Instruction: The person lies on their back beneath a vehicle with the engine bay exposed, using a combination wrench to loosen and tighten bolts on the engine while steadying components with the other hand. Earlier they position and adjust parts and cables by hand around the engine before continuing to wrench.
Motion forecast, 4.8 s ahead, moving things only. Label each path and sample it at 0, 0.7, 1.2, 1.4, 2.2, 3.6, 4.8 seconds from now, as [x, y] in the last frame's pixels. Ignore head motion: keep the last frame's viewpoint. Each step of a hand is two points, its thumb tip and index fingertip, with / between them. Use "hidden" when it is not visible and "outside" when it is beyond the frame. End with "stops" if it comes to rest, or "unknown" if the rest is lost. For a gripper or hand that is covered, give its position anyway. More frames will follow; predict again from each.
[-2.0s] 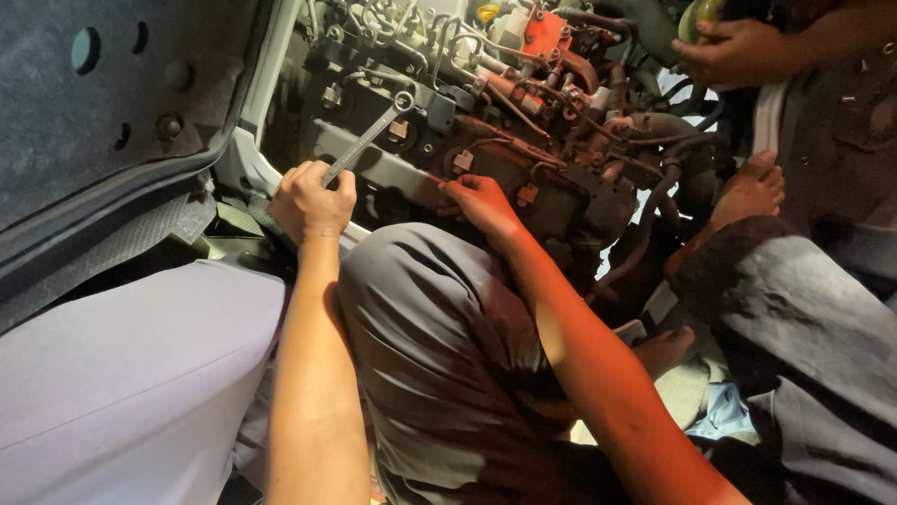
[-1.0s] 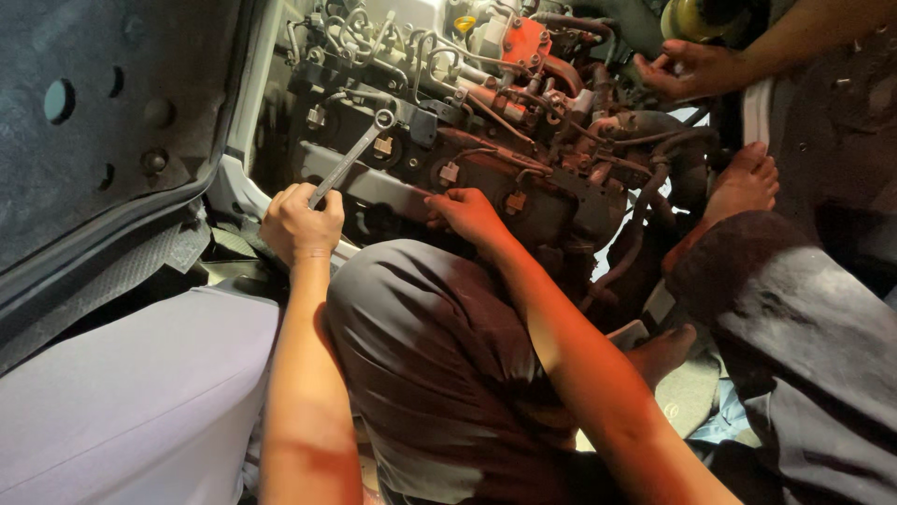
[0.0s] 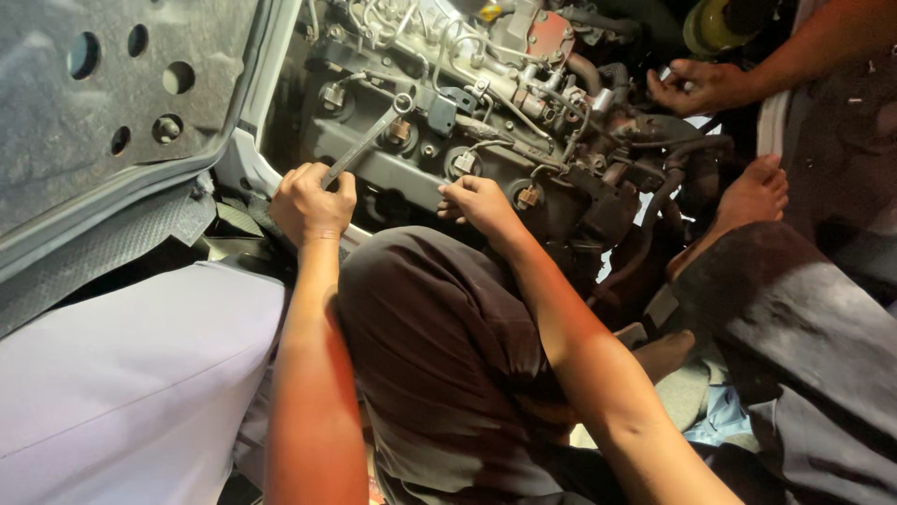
right hand: [441, 185]/[444, 197] [442, 187]/[443, 198] [442, 195]/[443, 204] [457, 185]/[457, 193] [408, 144]/[425, 87] [454, 173]/[452, 112] [453, 127]/[439, 76]

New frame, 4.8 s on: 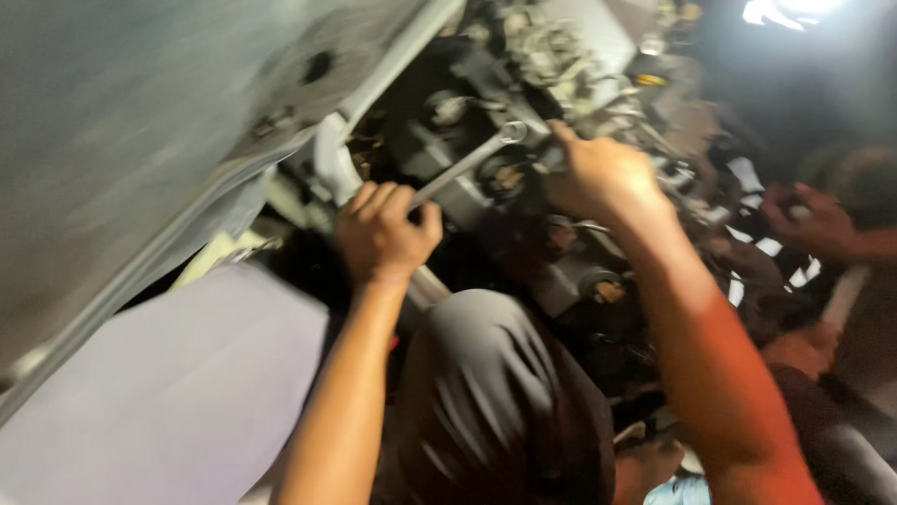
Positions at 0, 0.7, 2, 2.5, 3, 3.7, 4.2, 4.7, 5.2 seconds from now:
silver combination wrench: [460, 168] [420, 188] [456, 172] [458, 162] [455, 159] [456, 162] [460, 162] stops
left hand: [423, 198]/[408, 212] [396, 207]/[386, 220] [423, 191]/[409, 204] [422, 182]/[410, 191] [420, 182]/[405, 191] [420, 182]/[406, 195] [424, 184]/[409, 198] stops
right hand: [557, 185]/[558, 118] [676, 147]/[671, 129] [736, 218]/[738, 204] [659, 252]/[655, 243] [635, 240]/[628, 231] [628, 233]/[621, 225] [633, 185]/[637, 177] [616, 106]/[632, 123] [613, 103]/[647, 108]

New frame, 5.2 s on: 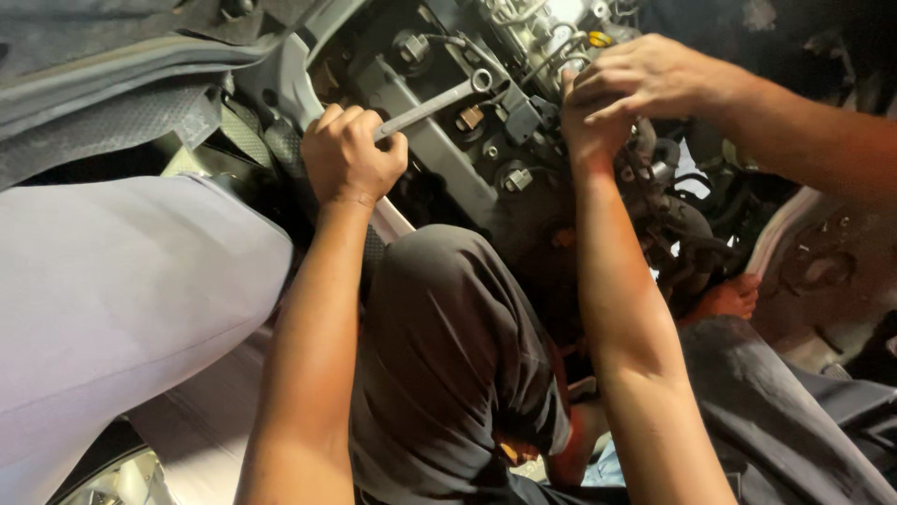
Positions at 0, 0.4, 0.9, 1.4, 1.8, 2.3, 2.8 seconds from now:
silver combination wrench: [426, 108] [427, 107] [426, 107] [427, 108] [429, 108] [445, 122] [599, 137]
left hand: [390, 128]/[373, 141] [391, 131]/[375, 143] [393, 131]/[374, 143] [392, 129]/[376, 142] [395, 131]/[374, 145] [402, 145]/[383, 148] [414, 137]/[395, 108]
right hand: [567, 68]/[596, 74] [578, 73]/[590, 68] [593, 70]/[592, 72] [572, 75]/[591, 83] [567, 79]/[583, 85] [518, 122]/[530, 83] [584, 173]/[588, 127]

